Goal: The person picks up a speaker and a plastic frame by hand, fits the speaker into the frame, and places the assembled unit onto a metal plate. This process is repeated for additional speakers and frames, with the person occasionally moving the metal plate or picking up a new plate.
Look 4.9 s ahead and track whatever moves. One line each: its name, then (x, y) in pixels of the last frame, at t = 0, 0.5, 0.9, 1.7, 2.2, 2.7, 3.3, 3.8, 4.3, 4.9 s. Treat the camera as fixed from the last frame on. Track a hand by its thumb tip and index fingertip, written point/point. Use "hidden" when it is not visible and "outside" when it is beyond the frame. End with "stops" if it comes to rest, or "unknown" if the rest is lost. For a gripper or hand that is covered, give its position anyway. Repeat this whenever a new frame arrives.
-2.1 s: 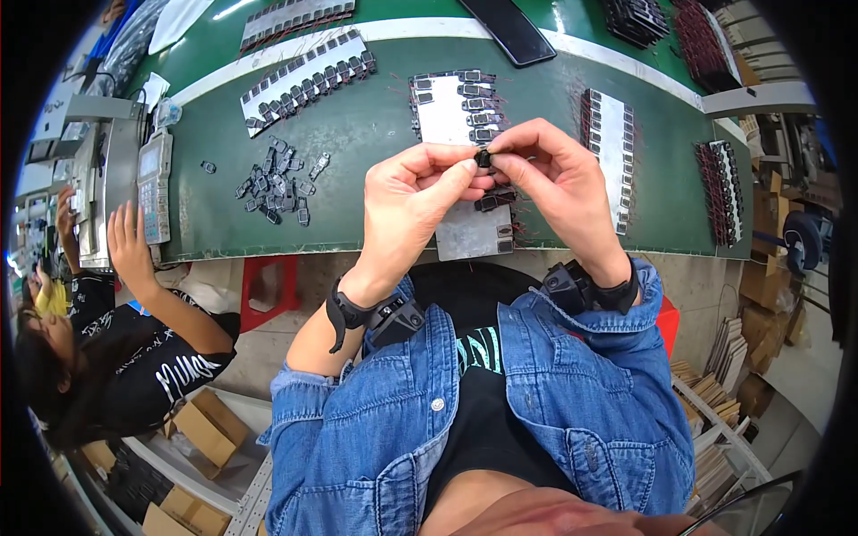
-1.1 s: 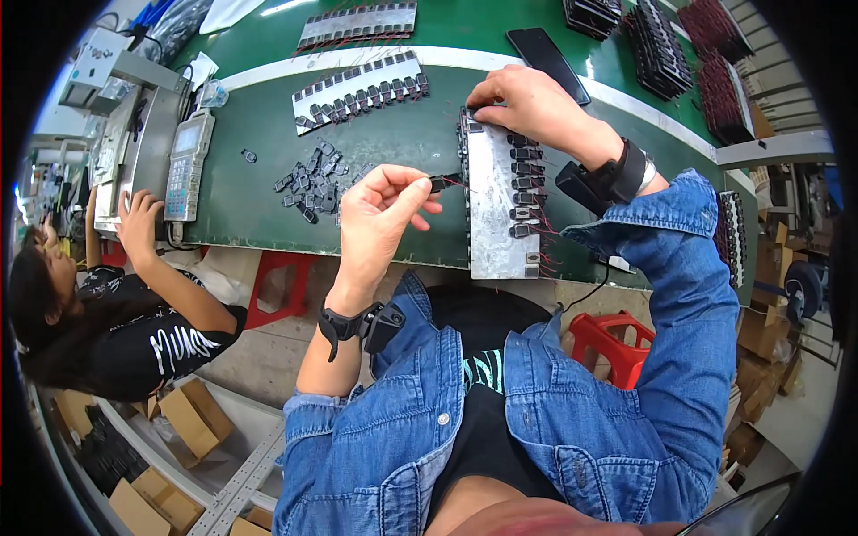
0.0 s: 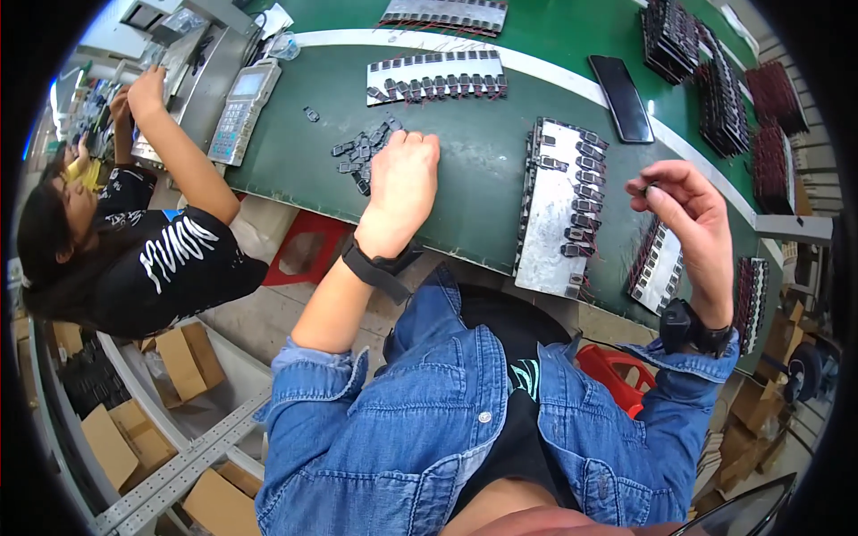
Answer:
black plastic frame: hidden (575, 174) (584, 188) (575, 184) (581, 192) (581, 205) (538, 236) (503, 151) (555, 147) (547, 138)
small wired speaker: (648, 188) (597, 208) (587, 183) (574, 184) (580, 191) (579, 205) (538, 236) (505, 150) (556, 148) (542, 136)
small wired speaker: (548, 141) (548, 141) (548, 141) (548, 141) (548, 141) (548, 141) (548, 141) (547, 141) (646, 136) (682, 232)
left hand: (437, 153)/(433, 151) (554, 170)/(563, 145) (564, 187)/(574, 169) (554, 185)/(567, 170) (559, 192)/(569, 174) (561, 204)/(573, 187) (520, 237)/(529, 223) (487, 147)/(488, 125) (535, 142)/(536, 135) (400, 143)/(396, 137)
right hand: (652, 189)/(643, 177) (601, 221)/(602, 199) (591, 199)/(590, 186) (583, 202)/(587, 191) (589, 207)/(594, 195) (586, 208)/(588, 202) (546, 241)/(546, 230) (551, 144)/(550, 131) (648, 147)/(642, 125) (685, 231)/(680, 219)

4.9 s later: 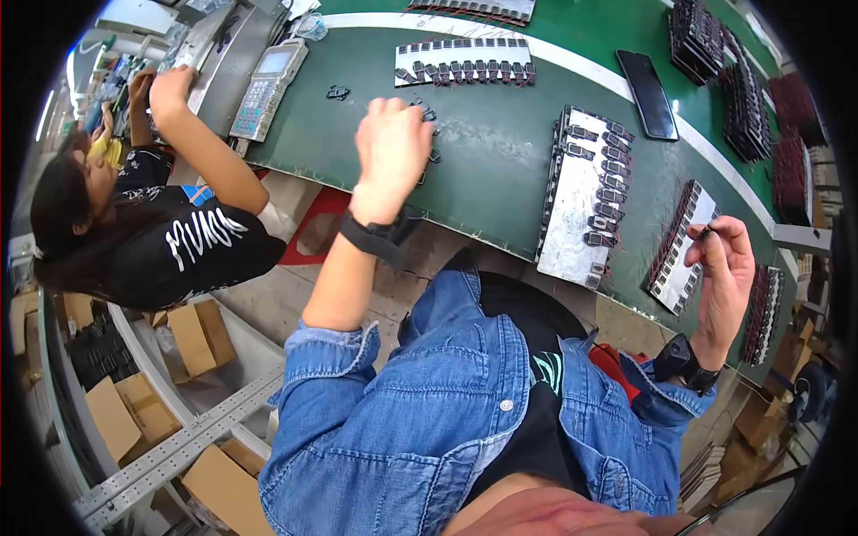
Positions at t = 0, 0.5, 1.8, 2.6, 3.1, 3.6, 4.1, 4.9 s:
small wired speaker: (705, 232) (645, 220) (576, 180) (586, 194) (596, 197) (570, 214) (567, 213) (574, 227)
black plastic frame: hidden hidden (567, 173) (576, 171) (576, 189) (569, 199) (557, 212) (568, 214)
left hand: (430, 123)/(425, 117) (417, 123)/(416, 111) (551, 185)/(557, 169) (559, 188)/(569, 163) (558, 196)/(570, 173) (564, 190)/(574, 177) (572, 194)/(571, 191) (581, 197)/(589, 188)
right hand: (708, 232)/(704, 219) (654, 225)/(652, 214) (593, 186)/(589, 173) (595, 207)/(594, 191) (604, 205)/(605, 190) (585, 216)/(582, 203) (579, 217)/(574, 208) (586, 230)/(582, 219)

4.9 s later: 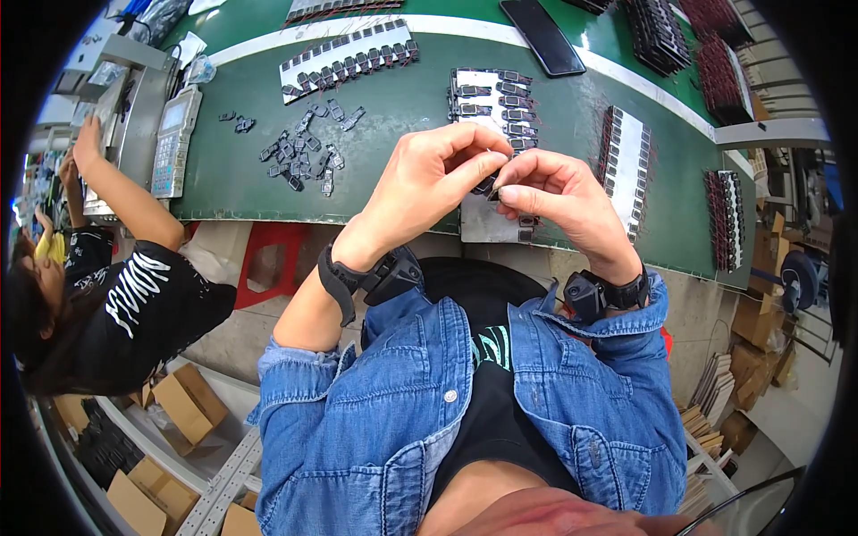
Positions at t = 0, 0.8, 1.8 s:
small wired speaker: (495, 196) (493, 196) (503, 180)
left hand: (495, 162)/(502, 150) (496, 166)/(503, 154) (475, 198)/(496, 157)
right hand: (509, 194)/(502, 185) (506, 197)/(499, 186) (519, 174)/(510, 167)

